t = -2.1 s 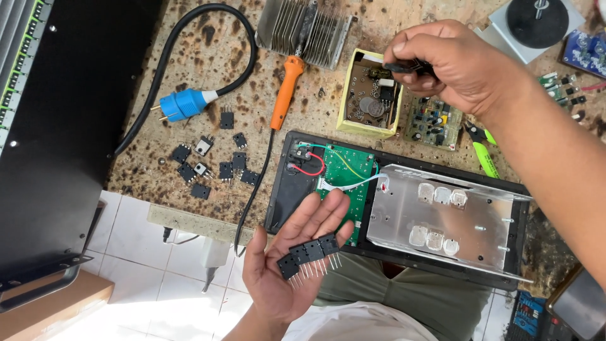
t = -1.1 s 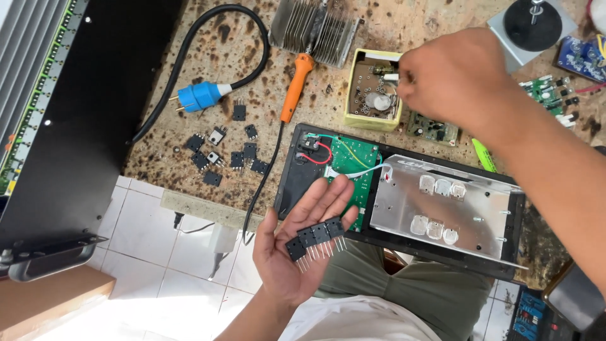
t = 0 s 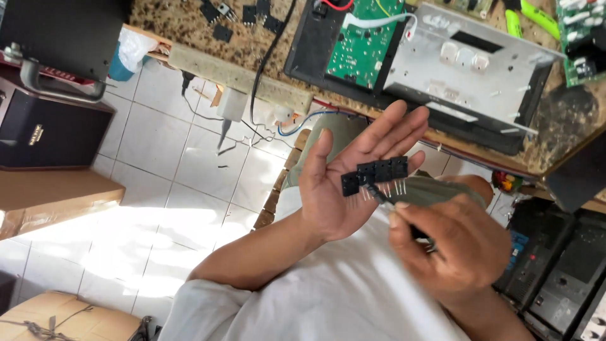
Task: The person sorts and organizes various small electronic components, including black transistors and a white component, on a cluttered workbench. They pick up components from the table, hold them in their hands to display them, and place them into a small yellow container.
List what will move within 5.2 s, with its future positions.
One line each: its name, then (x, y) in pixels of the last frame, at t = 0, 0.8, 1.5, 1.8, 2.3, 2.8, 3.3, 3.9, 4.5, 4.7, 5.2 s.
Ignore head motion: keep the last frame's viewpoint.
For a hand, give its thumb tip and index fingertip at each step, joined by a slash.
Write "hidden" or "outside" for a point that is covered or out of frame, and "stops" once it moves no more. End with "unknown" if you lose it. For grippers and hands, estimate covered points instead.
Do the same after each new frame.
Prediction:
row of black transistors: (376, 174) (399, 236) (391, 232) (390, 229) (388, 227) (390, 231) (387, 228) (386, 228) stops
handful of black transistors: (422, 237) (452, 248) (477, 258) (476, 252) (466, 251) (471, 258) (469, 264) (477, 277) (475, 270) (473, 267) (441, 273)
black transistor: hidden (420, 234) (410, 228) (409, 225) (406, 224) (408, 229) (406, 227) (405, 226) (407, 225) stops
left hand: (328, 134)/(403, 108) (352, 180)/(452, 157) (345, 181)/(443, 153) (344, 177)/(440, 152) (342, 173)/(436, 151) (342, 176)/(441, 157) (342, 175)/(439, 155) (342, 170)/(438, 157) (348, 168)/(439, 157) stops
right hand: (394, 219)/(403, 203) (360, 291)/(374, 279) (500, 252)/(465, 244) (498, 249)/(459, 225) (471, 242)/(463, 222) (479, 248)/(467, 231) (481, 252)/(469, 244) (487, 260)/(488, 255) (479, 251)/(474, 246) (482, 245)/(465, 238) (415, 253)/(421, 232)

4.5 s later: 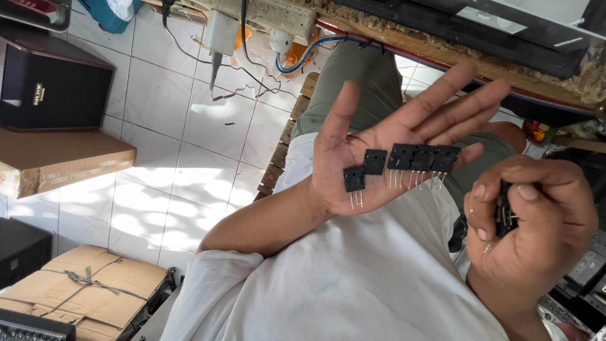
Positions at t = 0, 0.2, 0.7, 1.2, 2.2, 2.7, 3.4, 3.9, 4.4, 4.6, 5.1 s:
handful of black transistors: (505, 210) (502, 206) (461, 216) (415, 204) (505, 207) (445, 221) (406, 215) (401, 211) (420, 211) (402, 213) (532, 208)
left hand: (352, 86)/(471, 72) (352, 86)/(469, 73) (353, 89)/(466, 74) (375, 106)/(479, 87) (363, 96)/(480, 91) (361, 93)/(482, 88) (356, 93)/(484, 88) (359, 95)/(480, 87) (355, 95)/(478, 87) (358, 96)/(479, 86) (344, 90)/(480, 79)
right hand: (513, 187)/(506, 182) (518, 179)/(496, 174) (432, 193)/(440, 170) (375, 192)/(394, 156) (449, 194)/(453, 170) (407, 195)/(415, 170) (379, 195)/(380, 169) (373, 199)/(374, 158) (388, 191)/(398, 158) (374, 205)/(376, 167) (480, 173)/(520, 147)

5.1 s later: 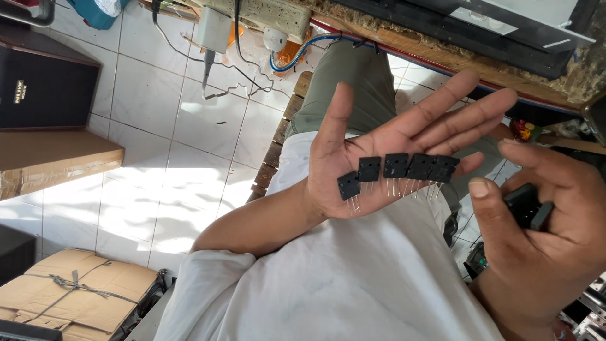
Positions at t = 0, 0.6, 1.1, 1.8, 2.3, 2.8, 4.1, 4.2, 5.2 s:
row of black transistors: (397, 169) (396, 169) (394, 170) (389, 171) (391, 169) (395, 169) (384, 167) stops
handful of black transistors: (526, 207) (520, 209) (498, 207) (487, 217) (488, 214) (485, 208) (459, 196) (459, 196) (453, 194)
right hand: (475, 172)/(515, 146) (478, 173)/(501, 153) (458, 178)/(477, 155) (444, 194)/(464, 165) (443, 187)/(462, 159) (442, 181)/(466, 155) (420, 174)/(442, 153) (421, 172)/(441, 151) (417, 176)/(434, 149)

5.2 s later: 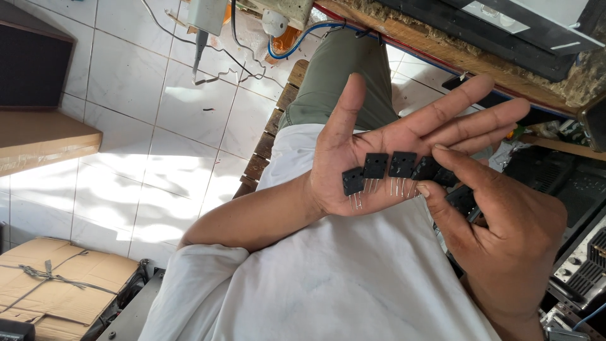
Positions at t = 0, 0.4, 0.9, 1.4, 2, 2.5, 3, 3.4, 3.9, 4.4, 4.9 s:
row of black transistors: (390, 169) (380, 168) (391, 171) (381, 170) (373, 171) (373, 161) (365, 154) (367, 154) (359, 151) (355, 144) (351, 146)
handful of black transistors: (462, 200) (470, 202) (514, 213) (448, 188) (453, 210) outside outside (573, 142) (495, 154) stops
black transistor: (426, 170) (427, 175) (442, 204) (411, 168) (418, 200) outside outside outside hidden hidden hidden
left hand: (352, 79)/(487, 88) (357, 73)/(490, 84) (363, 88)/(486, 95) (370, 93)/(475, 101) (372, 86)/(489, 98) (359, 73)/(468, 79) (347, 70)/(455, 71) (351, 70)/(457, 73) (339, 67)/(445, 63) (333, 59)/(441, 54) (327, 62)/(441, 56)
right hand: (425, 179)/(444, 152) (428, 179)/(449, 159) (456, 185)/(466, 180) (413, 175)/(426, 149) (417, 204)/(436, 181) outside outside outside/(584, 95) (495, 182)/(509, 104) (485, 186)/(508, 105) (492, 190)/(495, 108)

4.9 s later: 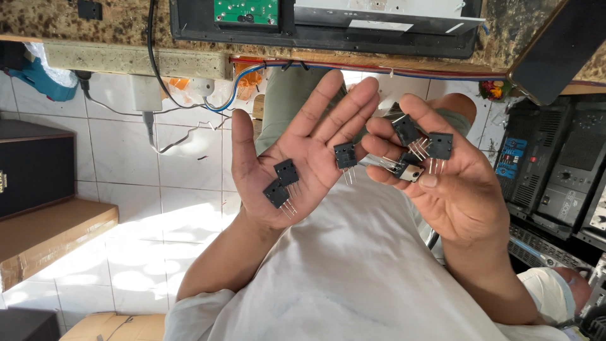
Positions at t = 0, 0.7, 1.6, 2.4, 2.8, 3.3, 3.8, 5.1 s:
row of black transistors: (285, 178) (287, 177) (291, 180) (295, 182) (304, 179) (302, 183) stops
handful of black transistors: (417, 148) (416, 149) (433, 150) (444, 172) (427, 143) (410, 151) (402, 155) (395, 162)
left hand: (237, 115)/(338, 76) (239, 113)/(341, 74) (241, 115)/(352, 76) (247, 118)/(357, 79) (263, 116)/(365, 83) stops
right hand: (421, 183)/(408, 103) (412, 181)/(411, 104) (435, 158)/(425, 119) (454, 144)/(435, 140) (442, 149)/(420, 94) (421, 183)/(405, 93) (421, 195)/(389, 103) (424, 195)/(374, 110)

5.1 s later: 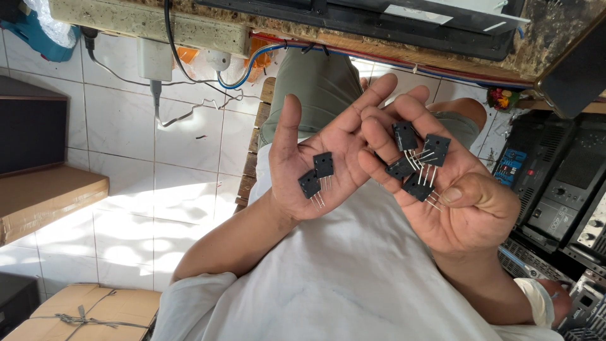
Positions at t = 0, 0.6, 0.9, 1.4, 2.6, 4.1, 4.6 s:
row of black transistors: (317, 173) (318, 173) (318, 174) (319, 173) (344, 170) (342, 165) (343, 163)
handful of black transistors: (417, 160) (417, 159) (416, 160) (413, 160) (386, 169) (439, 224) (414, 202)
left hand: (289, 95)/(394, 79) (291, 95)/(393, 80) (291, 96)/(394, 79) (292, 93)/(394, 78) (339, 110)/(410, 109) (305, 106)/(406, 93) (295, 108)/(400, 90)
right hand: (446, 197)/(399, 104) (446, 194)/(398, 104) (445, 194)/(396, 103) (415, 175)/(393, 106) (377, 171)/(376, 127) (453, 193)/(424, 191) (367, 185)/(385, 173)

